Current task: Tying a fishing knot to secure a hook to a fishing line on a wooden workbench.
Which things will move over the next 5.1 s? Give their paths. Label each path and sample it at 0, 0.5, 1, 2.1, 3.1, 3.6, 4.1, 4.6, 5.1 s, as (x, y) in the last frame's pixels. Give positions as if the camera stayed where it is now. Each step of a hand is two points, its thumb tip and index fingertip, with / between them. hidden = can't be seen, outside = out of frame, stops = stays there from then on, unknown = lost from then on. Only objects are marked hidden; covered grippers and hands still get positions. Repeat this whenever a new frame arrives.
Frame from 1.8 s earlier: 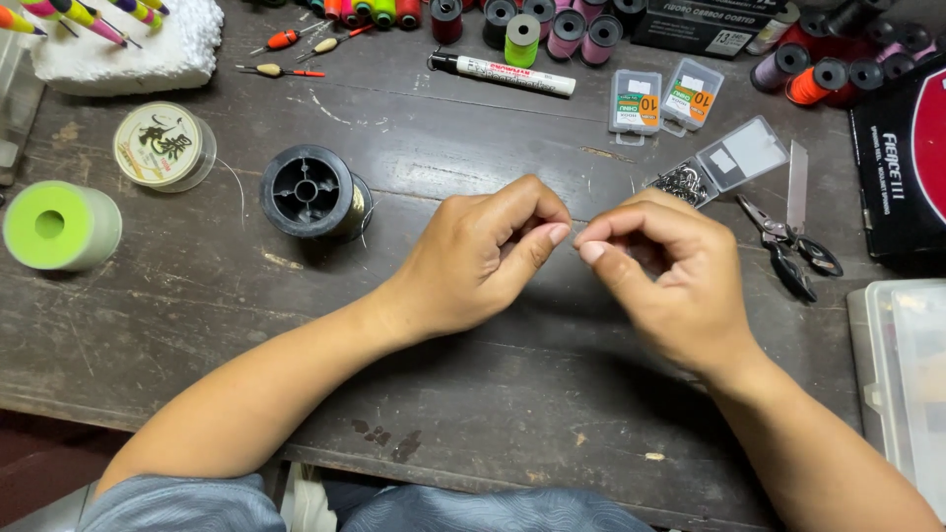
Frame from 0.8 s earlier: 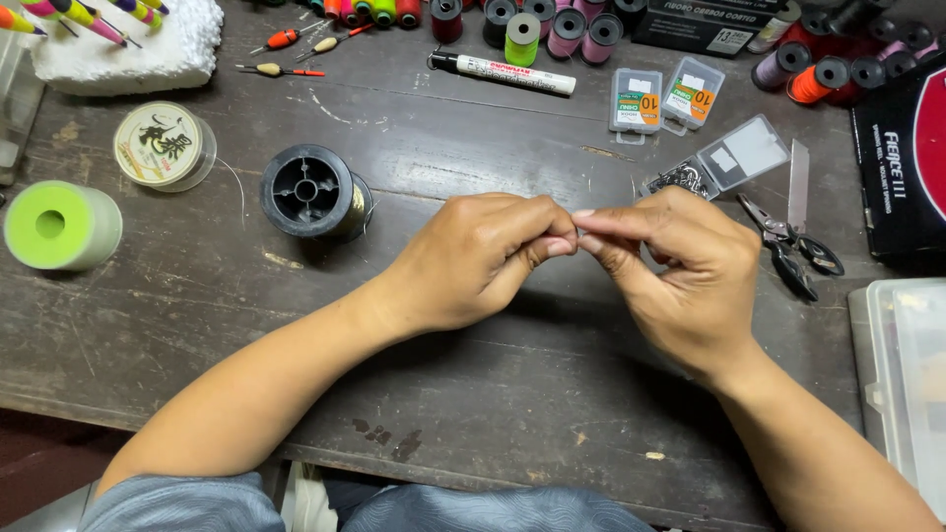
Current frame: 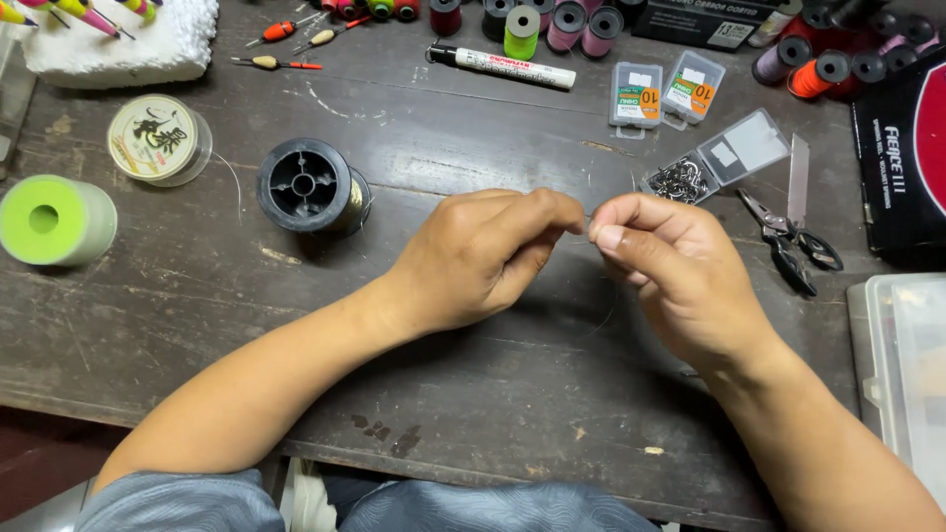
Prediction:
left hand: (552, 234)/(572, 226) (570, 228)/(570, 227) (563, 234)/(557, 245) (552, 240)/(580, 235) (563, 231)/(559, 229) (563, 233)/(560, 230) (564, 231)/(568, 229) (560, 226)/(560, 230) (550, 227)/(568, 227)
right hand: (603, 235)/(595, 241) (601, 225)/(597, 227) (588, 227)/(587, 212) (601, 243)/(591, 252) (578, 255)/(593, 214) (579, 236)/(584, 237) (598, 228)/(598, 238) (584, 221)/(584, 216) (590, 233)/(589, 239)

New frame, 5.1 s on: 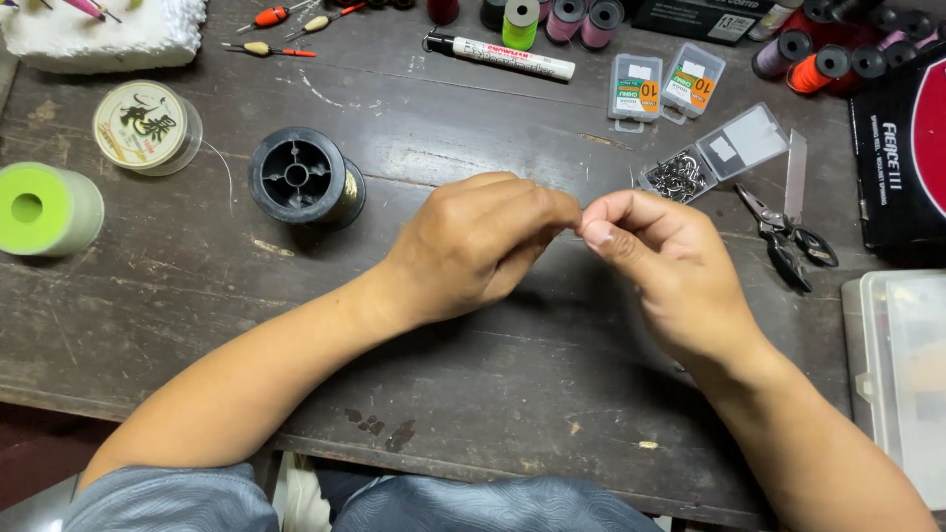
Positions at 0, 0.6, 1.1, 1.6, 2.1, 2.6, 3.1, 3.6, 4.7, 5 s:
thin clear fishing line: (581, 223) (578, 221) (576, 224) (591, 213) (646, 185) (597, 237) (583, 239) (583, 247) (574, 234) (572, 235)
left hand: (550, 221)/(569, 221) (549, 205)/(549, 223) (558, 207)/(562, 212) (558, 230)/(566, 229) (558, 219)/(561, 228) (564, 225)/(566, 231) (570, 229)/(566, 229) (577, 245)/(574, 245) (566, 238)/(564, 247) (563, 238)/(559, 239)
right hand: (590, 227)/(588, 234) (590, 220)/(585, 235) (592, 222)/(569, 202) (610, 196)/(609, 190) (791, 113)/(784, 119) (635, 249)/(643, 228) (590, 260)/(618, 218) (587, 263)/(608, 224) (576, 244)/(573, 218) (577, 233)/(585, 230)

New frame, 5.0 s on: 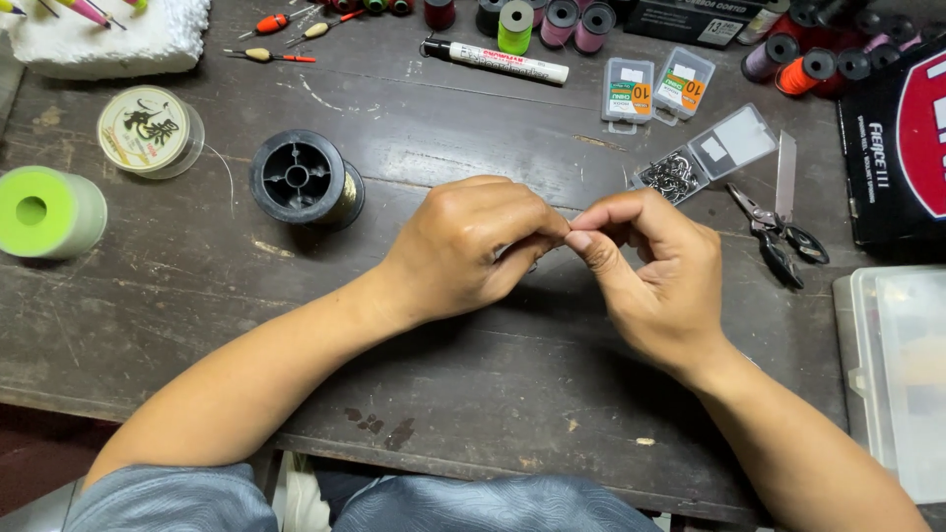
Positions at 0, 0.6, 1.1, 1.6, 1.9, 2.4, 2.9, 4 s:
thin clear fishing line: (569, 232) (619, 221) (626, 234) (622, 245) (622, 246) (605, 225) (575, 208) (579, 214)
left hand: (560, 234)/(556, 236) (568, 243)/(564, 241) (570, 252)/(570, 254) (582, 268)/(570, 264) (572, 270)/(572, 268) (572, 246)/(567, 253) (557, 209)/(553, 209) (555, 200)/(552, 198)
right hand: (574, 229)/(581, 227) (829, 190)/(831, 179) (894, 170)/(885, 165) (821, 273)/(822, 253) (820, 278)/(823, 264) (680, 140)/(689, 140) (589, 225)/(585, 199) (600, 221)/(608, 234)

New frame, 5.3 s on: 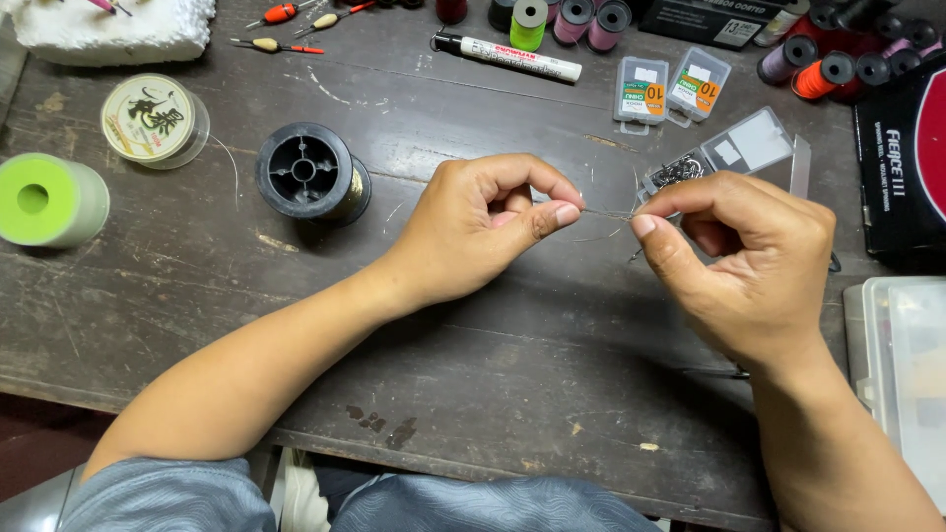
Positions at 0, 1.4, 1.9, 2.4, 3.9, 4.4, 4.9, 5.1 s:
thin clear fishing line: (606, 214) (600, 167) (601, 159) (601, 159) (600, 242) (611, 248) (597, 252) (591, 247)
small black fishing hook: (636, 254) (676, 240) (678, 234) (678, 232) hidden (614, 283) hidden hidden
left hand: (574, 212)/(573, 212) (461, 93)/(463, 112) (443, 81)/(455, 99) (458, 90)/(464, 110) (595, 247)/(585, 246) (600, 254)/(591, 260) (594, 264)/(596, 259) (590, 265)/(607, 245)
right hand: (641, 208)/(647, 219) (673, 183)/(680, 183) (690, 166)/(700, 171) (689, 171)/(702, 175) (619, 254)/(606, 232) (626, 233)/(626, 230) (605, 248)/(604, 245) (600, 243)/(601, 235)

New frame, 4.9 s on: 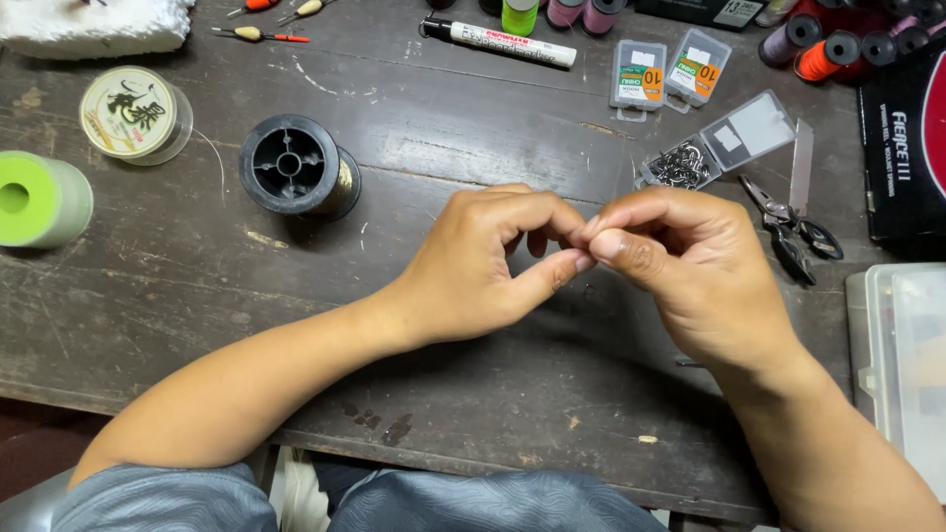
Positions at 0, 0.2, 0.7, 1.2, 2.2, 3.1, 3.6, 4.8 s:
thin clear fishing line: (588, 244) (582, 238) (587, 221) (572, 232) (552, 242) (567, 231) (592, 211) (586, 214)
left hand: (586, 256)/(587, 251) (581, 257)/(599, 236) (575, 215)/(574, 226) (561, 210)/(559, 225) (545, 201)/(535, 217) (556, 206)/(555, 219) (569, 227)/(570, 216) (573, 218)/(576, 216)
right hand: (597, 239)/(596, 236) (591, 234)/(592, 226) (598, 221)/(600, 205) (581, 242)/(584, 234) (568, 251)/(569, 254) (582, 234)/(589, 237) (612, 206)/(616, 212) (589, 215)/(594, 219)

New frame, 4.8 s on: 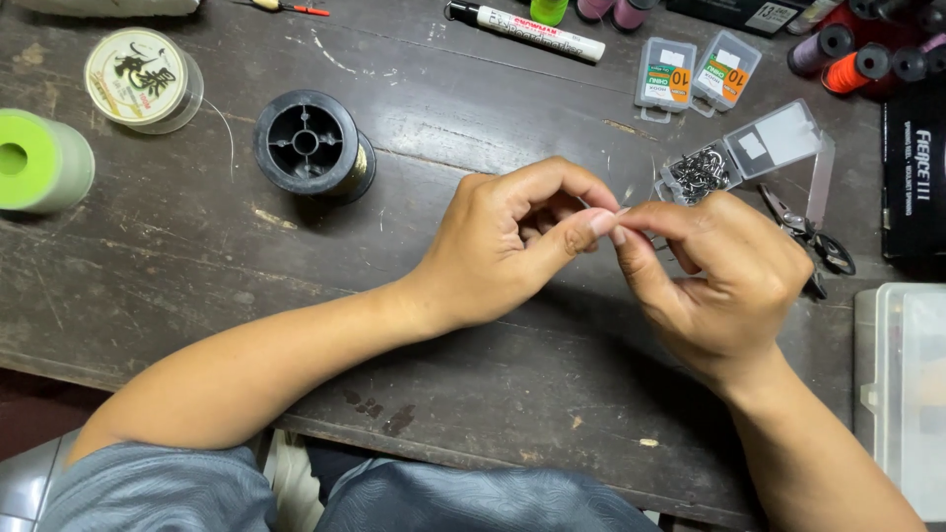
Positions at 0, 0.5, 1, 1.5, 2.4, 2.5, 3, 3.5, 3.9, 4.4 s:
left hand: (608, 219)/(608, 217) (603, 214)/(597, 216) (607, 225)/(605, 220) (611, 214)/(599, 162) (607, 201)/(600, 213) (607, 200)/(600, 212) (604, 194)/(594, 208) (609, 184)/(607, 187) (594, 174)/(584, 186) (585, 184)/(578, 146)
right hand: (619, 217)/(623, 221) (617, 216)/(623, 219) (612, 216)/(624, 220) (622, 212)/(627, 218) (622, 231)/(622, 235) (621, 229)/(622, 233) (631, 221)/(630, 224) (632, 217)/(633, 224) (634, 214)/(633, 214) (656, 200)/(655, 205)

